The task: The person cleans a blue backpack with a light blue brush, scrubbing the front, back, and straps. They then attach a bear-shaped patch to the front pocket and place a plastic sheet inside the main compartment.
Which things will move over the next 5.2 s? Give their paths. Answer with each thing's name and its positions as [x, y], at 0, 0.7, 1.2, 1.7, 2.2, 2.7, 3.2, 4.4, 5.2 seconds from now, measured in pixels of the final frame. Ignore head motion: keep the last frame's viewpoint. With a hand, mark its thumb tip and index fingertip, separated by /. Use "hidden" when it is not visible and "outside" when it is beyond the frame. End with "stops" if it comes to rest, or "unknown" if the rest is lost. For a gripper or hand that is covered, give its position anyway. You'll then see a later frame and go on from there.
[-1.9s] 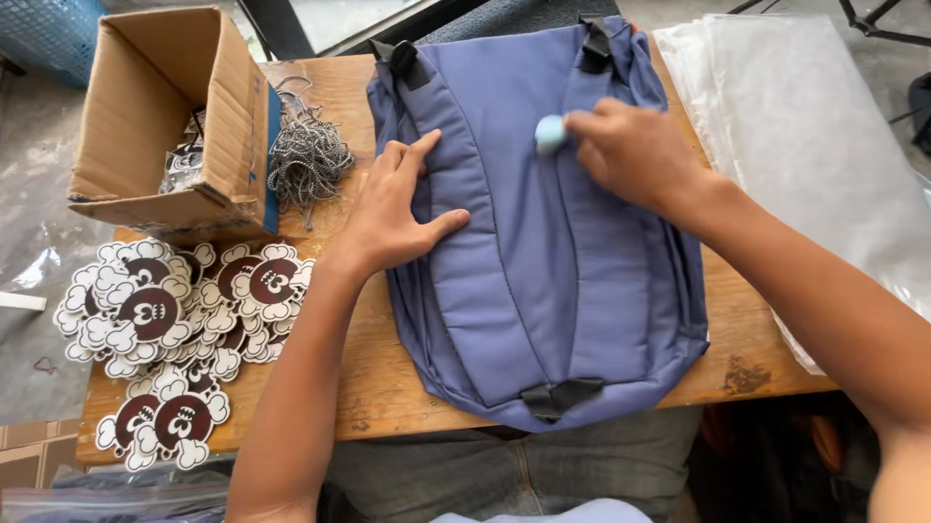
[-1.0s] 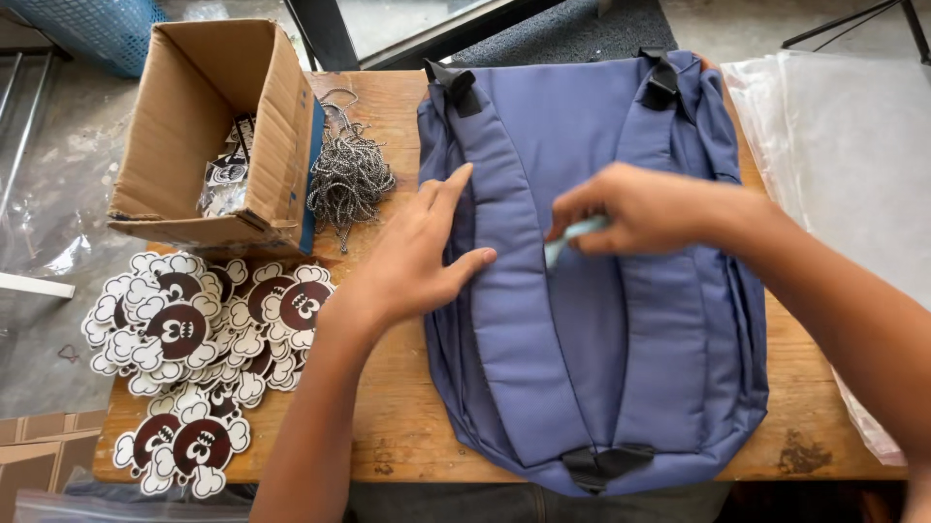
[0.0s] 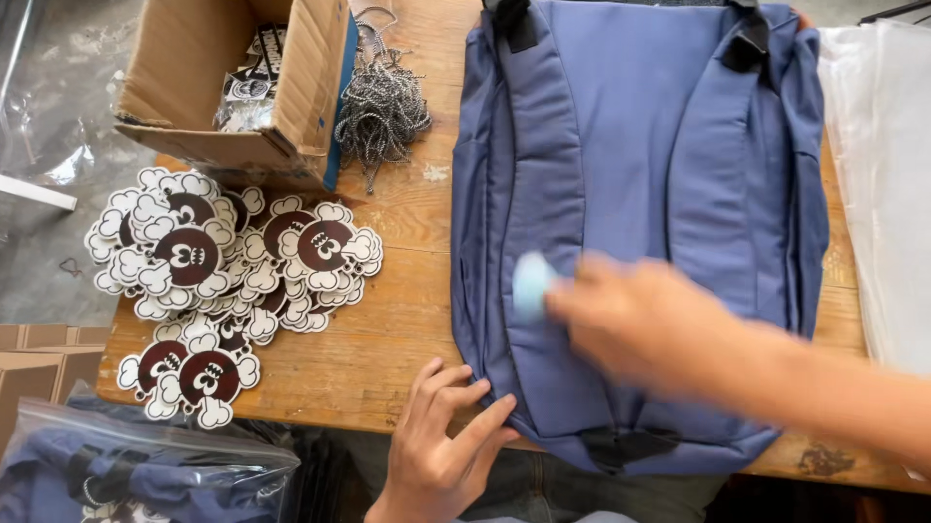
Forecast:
blue backpack: [634, 232] [634, 232] [634, 232] [634, 232] [634, 232] [634, 232] [634, 232] [678, 270] [636, 242]
light blue brush: [550, 291] [500, 318] [492, 216] [524, 263] [628, 42] outside [667, 71] hidden [837, 288]
left hand: [516, 424]/[512, 400] [504, 447]/[496, 411] [502, 448]/[493, 410] [516, 279]/[502, 236] [527, 291]/[526, 202] [519, 292]/[523, 207] [516, 302]/[526, 220] [769, 399]/[735, 386] [562, 406]/[586, 340]
right hand: [603, 322]/[579, 323] [537, 294]/[524, 296] [530, 208]/[500, 207] [545, 248]/[527, 237] [635, 68]/[623, 46] [603, 24]/[576, 3] [679, 124]/[642, 96] [724, 172]/[726, 155] [844, 347]/[816, 302]

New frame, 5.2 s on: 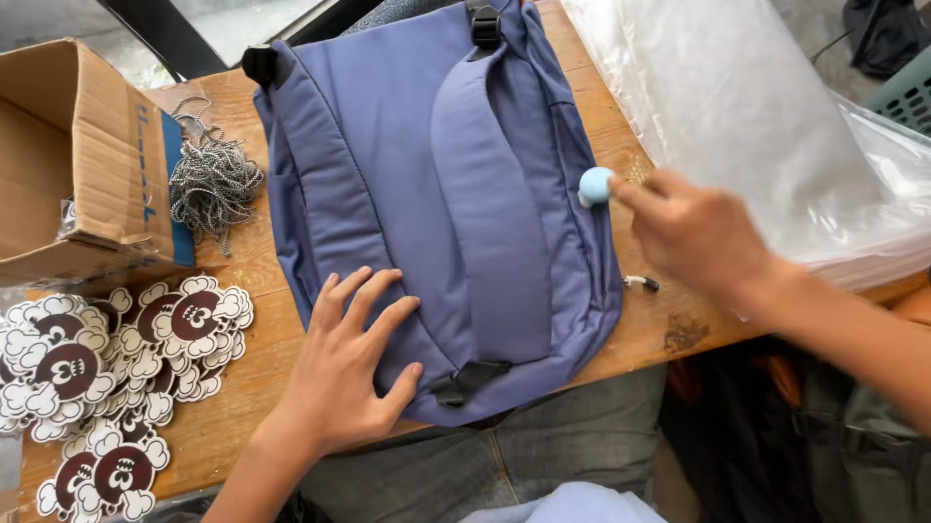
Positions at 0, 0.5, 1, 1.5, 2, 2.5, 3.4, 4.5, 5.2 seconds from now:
light blue brush: [611, 189] [568, 207] [486, 303] [428, 264] [406, 98] [346, 75] [385, 28] [513, 310] [579, 336]
left hand: [418, 371]/[416, 307] [403, 378]/[381, 322] [387, 380]/[372, 319] [365, 383]/[346, 345] [360, 382]/[350, 343] [353, 378]/[348, 342] [354, 382]/[350, 344] [357, 382]/[353, 351] [364, 380]/[358, 352]
right hand: [638, 233]/[600, 206] [606, 250]/[555, 223] [530, 320]/[487, 303] [464, 266]/[434, 261] [436, 115]/[413, 116] [383, 84]/[362, 77] [401, 37]/[388, 29] [553, 284]/[517, 280] [624, 341]/[586, 325]

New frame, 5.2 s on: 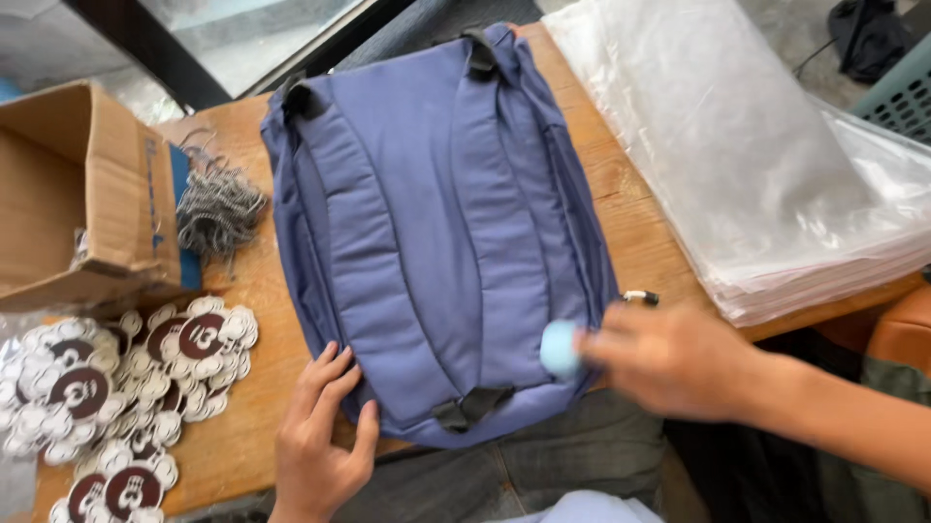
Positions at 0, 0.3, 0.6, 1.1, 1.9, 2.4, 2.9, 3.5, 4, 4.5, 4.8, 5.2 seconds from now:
light blue brush: [579, 349] [554, 295] [498, 363] [455, 216] [351, 160] [333, 226] [338, 297] [348, 341] [387, 362] [403, 405] [478, 498] [618, 393]
left hand: [370, 397]/[363, 370] [371, 400]/[363, 370] [371, 402]/[360, 371] [367, 406]/[355, 372] [363, 400]/[350, 370] [363, 403]/[341, 386] [313, 419]/[283, 385] [241, 414]/[261, 343] [280, 400]/[290, 356] [316, 396]/[304, 363] [316, 397]/[303, 364] [464, 434]/[460, 383]
right hand: [624, 353]/[585, 337] [590, 340]/[543, 323] [550, 365]/[502, 359] [473, 201]/[456, 200] [391, 190]/[368, 190] [360, 230]/[344, 234] [361, 279]/[359, 279] [380, 356]/[359, 353] [408, 380]/[380, 369] [454, 432]/[412, 431] [529, 501]/[483, 482] [634, 416]/[617, 390]

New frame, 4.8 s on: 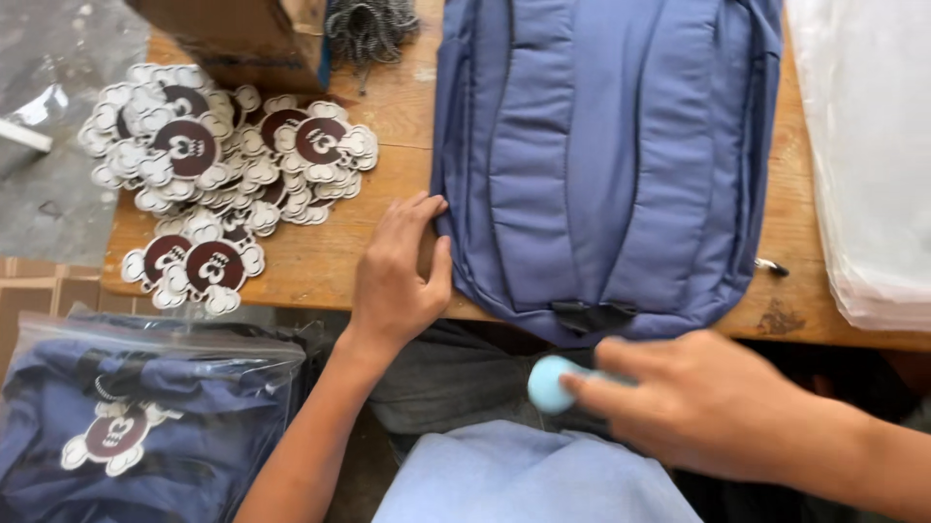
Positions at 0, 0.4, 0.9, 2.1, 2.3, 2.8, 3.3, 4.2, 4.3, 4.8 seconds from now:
blue backpack: [605, 123] [605, 123] [634, 117] [628, 103] [634, 116] [652, 106] [669, 111] [628, 118] [613, 119] [596, 122]
light blue brush: [575, 386] [741, 341] [635, 306] [546, 233] [537, 333] [835, 308] [908, 258] [739, 255] [759, 208] [860, 121]
left hand: [438, 241]/[438, 204] [565, 329]/[593, 278] [615, 211]/[566, 206] [602, 195]/[562, 197] [586, 186]/[537, 173] [600, 168]/[587, 198] [576, 238]/[586, 234] [620, 227]/[602, 244] [595, 213]/[593, 223] [567, 221]/[585, 220]
right hand: [626, 404]/[589, 374] [749, 367]/[743, 338] [561, 381]/[549, 345] [519, 355]/[482, 318] [644, 339]/[650, 322] outside [782, 261]/[792, 288] [789, 258]/[785, 204] [835, 218]/[832, 184] [785, 203]/[793, 196]

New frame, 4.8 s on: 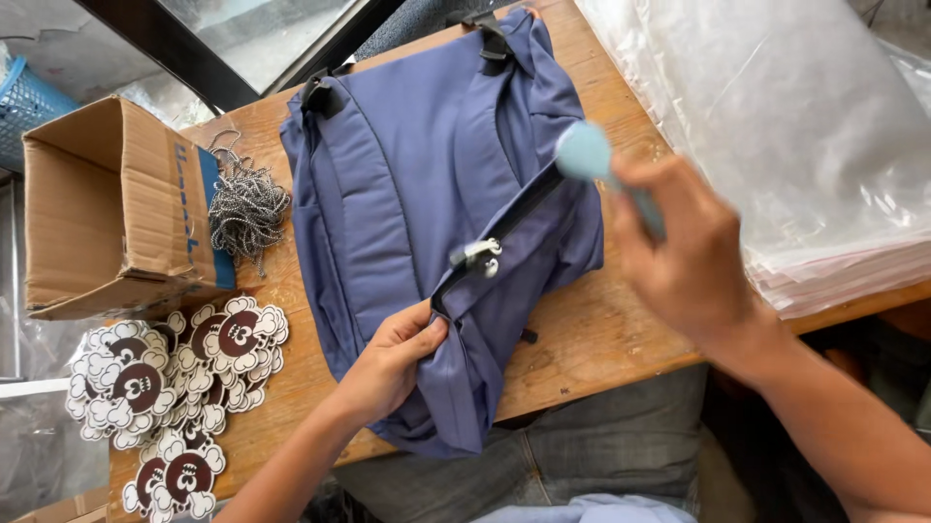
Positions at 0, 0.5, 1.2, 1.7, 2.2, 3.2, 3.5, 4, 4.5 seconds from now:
blue backpack: [439, 225] [434, 227] [438, 231] [444, 229] [441, 216] [427, 235] [425, 250] [425, 249] [428, 230]
light blue brush: [611, 171] [536, 315] [572, 166] [623, 6] [539, 62] [578, 149] [548, 246] [592, 219] [561, 254]
left hand: [441, 326]/[467, 312] [420, 313]/[440, 310] [422, 327]/[423, 341] [445, 347]/[448, 366] [452, 335]/[443, 358] [452, 336]/[457, 360] [451, 346]/[458, 370] [454, 351]/[447, 377] [459, 345]/[445, 370]
right hand: [590, 261]/[586, 257] [617, 219]/[621, 208] [635, 93]/[634, 93] [634, 37]/[627, 31] [594, 17]/[553, 19] [607, 195]/[596, 172] [586, 275]/[570, 276] [599, 269]/[605, 270] [594, 286]/[546, 282]

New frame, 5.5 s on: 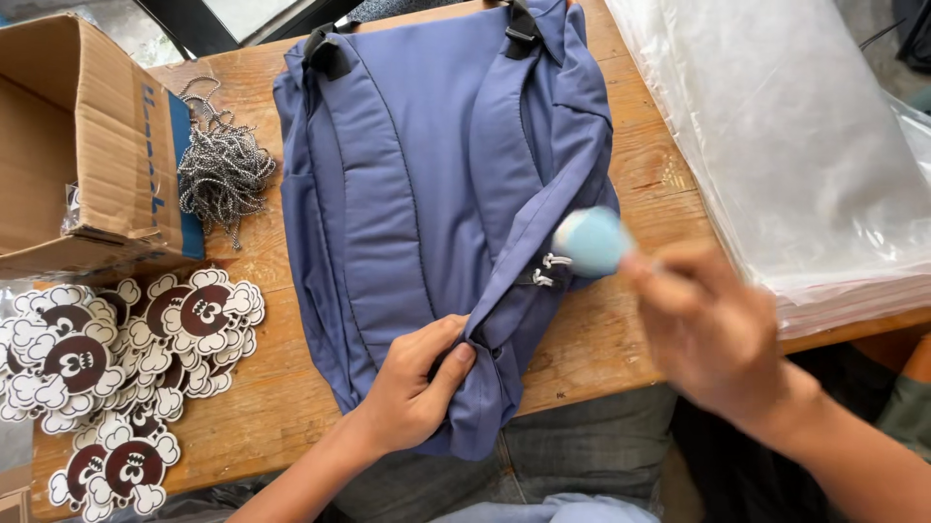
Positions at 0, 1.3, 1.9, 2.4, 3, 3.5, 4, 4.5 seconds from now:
blue backpack: [444, 215] [446, 254] [452, 250] [410, 281] [474, 181] [464, 223] [478, 228] [464, 219]
light blue brush: [617, 254] [709, 210] [574, 314] [530, 288] [621, 233] [509, 240] [420, 212] [494, 236]
left hand: [468, 343]/[490, 338] [551, 498]/[575, 389] [296, 396]/[312, 354] outside/[367, 415] [467, 440]/[428, 303] [514, 362]/[455, 324] [519, 346]/[442, 309] [495, 352]/[435, 319]
right hand: [617, 311]/[592, 294] [738, 255]/[762, 216] [564, 350]/[602, 331] [512, 316]/[550, 305] [589, 264]/[582, 247] [490, 270]/[506, 284] [425, 114]/[380, 132] [546, 292]/[502, 280]

